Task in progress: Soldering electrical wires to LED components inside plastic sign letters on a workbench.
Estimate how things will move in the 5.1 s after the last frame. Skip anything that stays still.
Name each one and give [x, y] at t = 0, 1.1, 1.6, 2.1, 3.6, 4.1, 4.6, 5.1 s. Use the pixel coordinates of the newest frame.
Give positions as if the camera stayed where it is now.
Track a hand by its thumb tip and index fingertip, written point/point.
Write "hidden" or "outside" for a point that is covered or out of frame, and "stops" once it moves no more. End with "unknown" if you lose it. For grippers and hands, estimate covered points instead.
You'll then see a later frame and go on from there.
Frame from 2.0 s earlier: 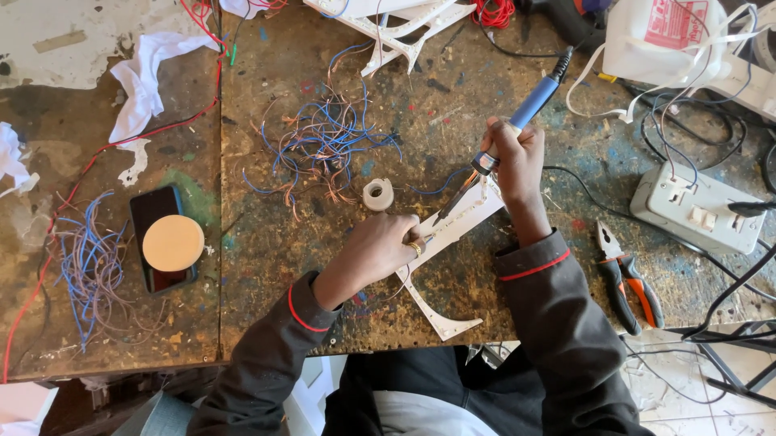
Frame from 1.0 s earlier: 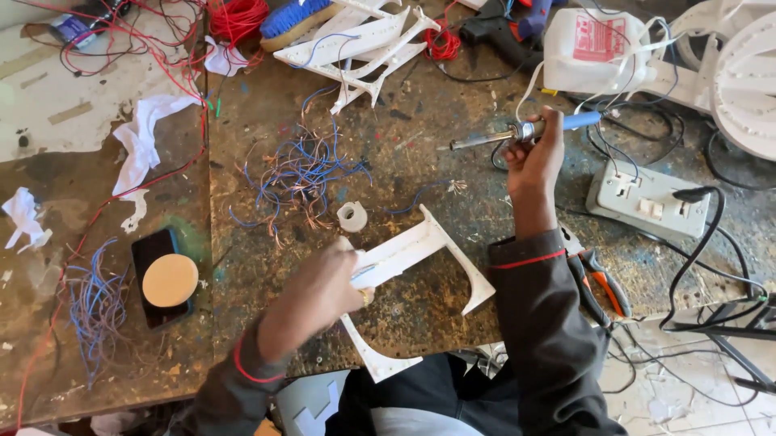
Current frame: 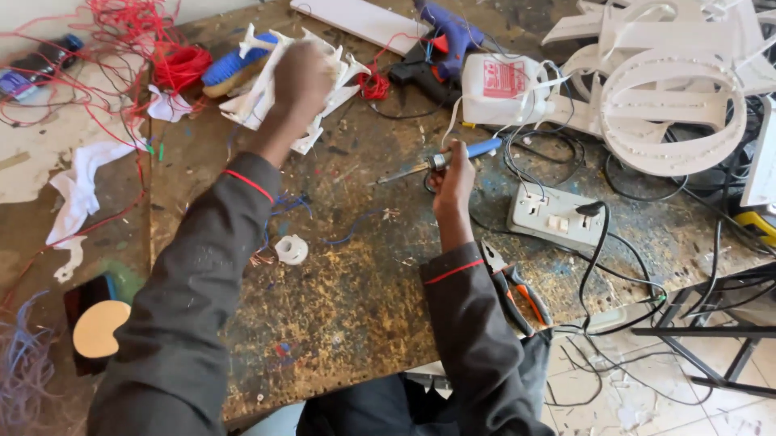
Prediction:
blue soldering iron: [444, 159] [427, 163] [428, 161] [433, 163] [414, 170] [414, 170] [397, 157] [346, 179]
white serif sign letter with straight stem: [276, 80] [265, 125] stops
white sign letter O: [671, 113] [668, 120] [724, 183] [397, 311] [326, 329] stops
small white spool of solder wire: [291, 249] [291, 249] [291, 249] [291, 249] [291, 249] [288, 245] [306, 242] [310, 221]
left hand: [311, 71]/[324, 68] [639, 136]/[616, 142] [672, 171]/[648, 193] [319, 287]/[323, 262] [274, 278]/[270, 273] [301, 257]/[297, 230] [306, 244]/[320, 232] [325, 221]/[315, 205]
right hand: [450, 142]/[446, 155] [440, 139]/[426, 151] [432, 141]/[425, 153] [440, 142]/[432, 153] [417, 150]/[415, 164] [419, 150]/[414, 163] [399, 152]/[386, 138] [320, 207]/[340, 189]

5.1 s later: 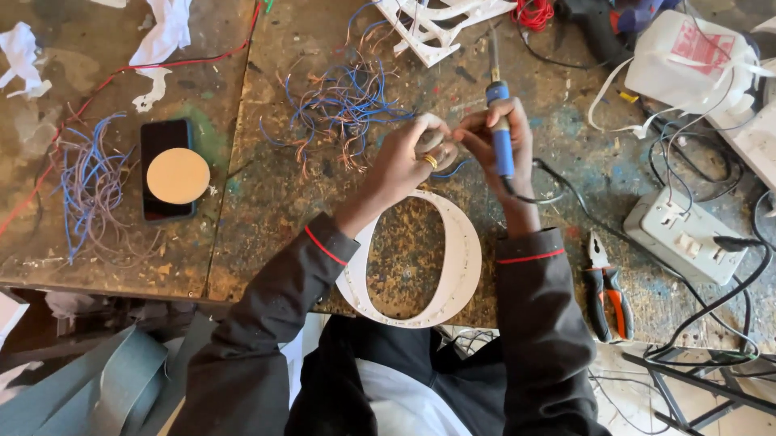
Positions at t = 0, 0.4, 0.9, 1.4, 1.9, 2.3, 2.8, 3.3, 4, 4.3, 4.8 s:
blue soldering iron: [500, 111] [525, 107] [532, 107] [568, 114] [580, 116] [574, 115] [571, 134] [525, 143] [531, 147] stops
white sign letter O: [407, 258] [407, 258] [407, 258] [393, 242] [423, 192] [419, 185] stops
small white spool of solder wire: [432, 144] [424, 169] hidden hidden hidden hidden hidden hidden [363, 166] stops
left hand: [449, 151]/[447, 128] [435, 139]/[446, 150] [429, 186]/[434, 189] [424, 306]/[420, 270] [392, 249]/[399, 234] [396, 190]/[402, 199] [392, 166]/[411, 169] [423, 197]/[417, 199] [431, 202]/[439, 196] [432, 214]/[433, 211] [418, 220]/[416, 215]
right hand: [452, 132]/[487, 121] [473, 126]/[516, 120] [495, 123]/[526, 118] [586, 107]/[568, 118] [611, 120]/[589, 100] [623, 114]/[587, 101] [597, 97]/[581, 120] [532, 112]/[518, 143] [528, 119]/[526, 147] [535, 118]/[532, 146] [537, 114]/[532, 144]

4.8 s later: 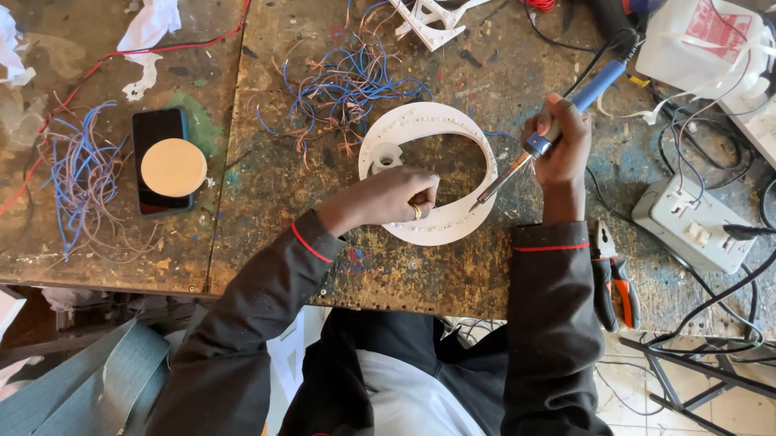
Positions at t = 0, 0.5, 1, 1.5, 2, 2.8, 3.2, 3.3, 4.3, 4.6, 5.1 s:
blue soldering iron: [549, 133] [547, 135] [543, 137] [538, 138] [541, 138] [526, 140] stops
left hand: [428, 211]/[425, 206] [433, 204]/[430, 203] [437, 210]/[437, 203] [439, 192]/[437, 193] [433, 191]/[435, 190] [446, 219]/[437, 213] [448, 220]/[441, 215] [448, 220]/[440, 214] [449, 220]/[442, 213] [449, 219]/[442, 215] [451, 207]/[447, 203]
right hand: [552, 101]/[546, 132] [548, 101]/[542, 131] [545, 104]/[543, 131] [525, 108]/[530, 141] [537, 104]/[538, 138] [516, 113]/[522, 141] stops

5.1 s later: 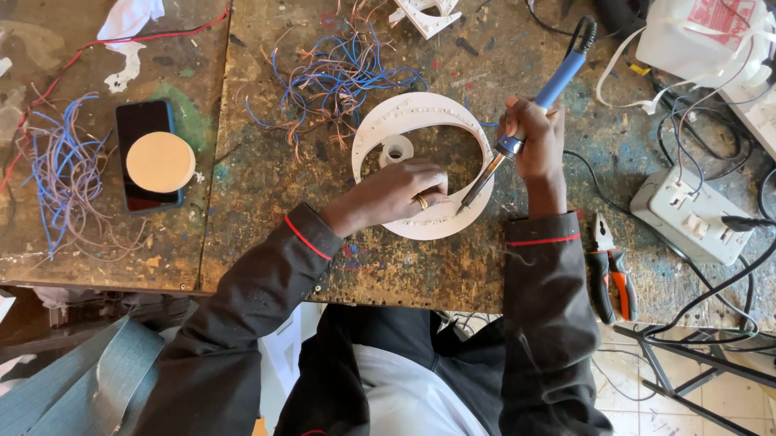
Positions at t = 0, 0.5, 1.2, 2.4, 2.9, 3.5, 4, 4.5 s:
left hand: [445, 199]/[441, 196] [438, 203]/[438, 197] [438, 209]/[435, 205] stops

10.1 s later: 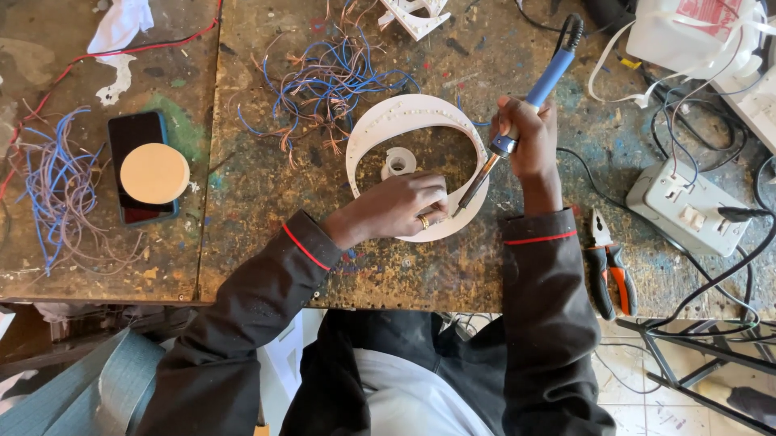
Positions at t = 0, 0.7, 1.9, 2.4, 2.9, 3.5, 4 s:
blue soldering iron: [514, 128] [521, 128] [514, 128] [562, 120] stops
left hand: [443, 218]/[437, 212] [440, 212]/[436, 206] [441, 202]/[439, 200] [425, 175]/[438, 169] [414, 158]/[426, 158] [389, 175]/[425, 137] [265, 82]/[265, 55]
right hand: [500, 100]/[507, 133] [508, 100]/[513, 131] [501, 101]/[505, 131] [580, 80]/[571, 112] [585, 80]/[573, 109] [579, 84]/[576, 111] [580, 84]/[577, 111]

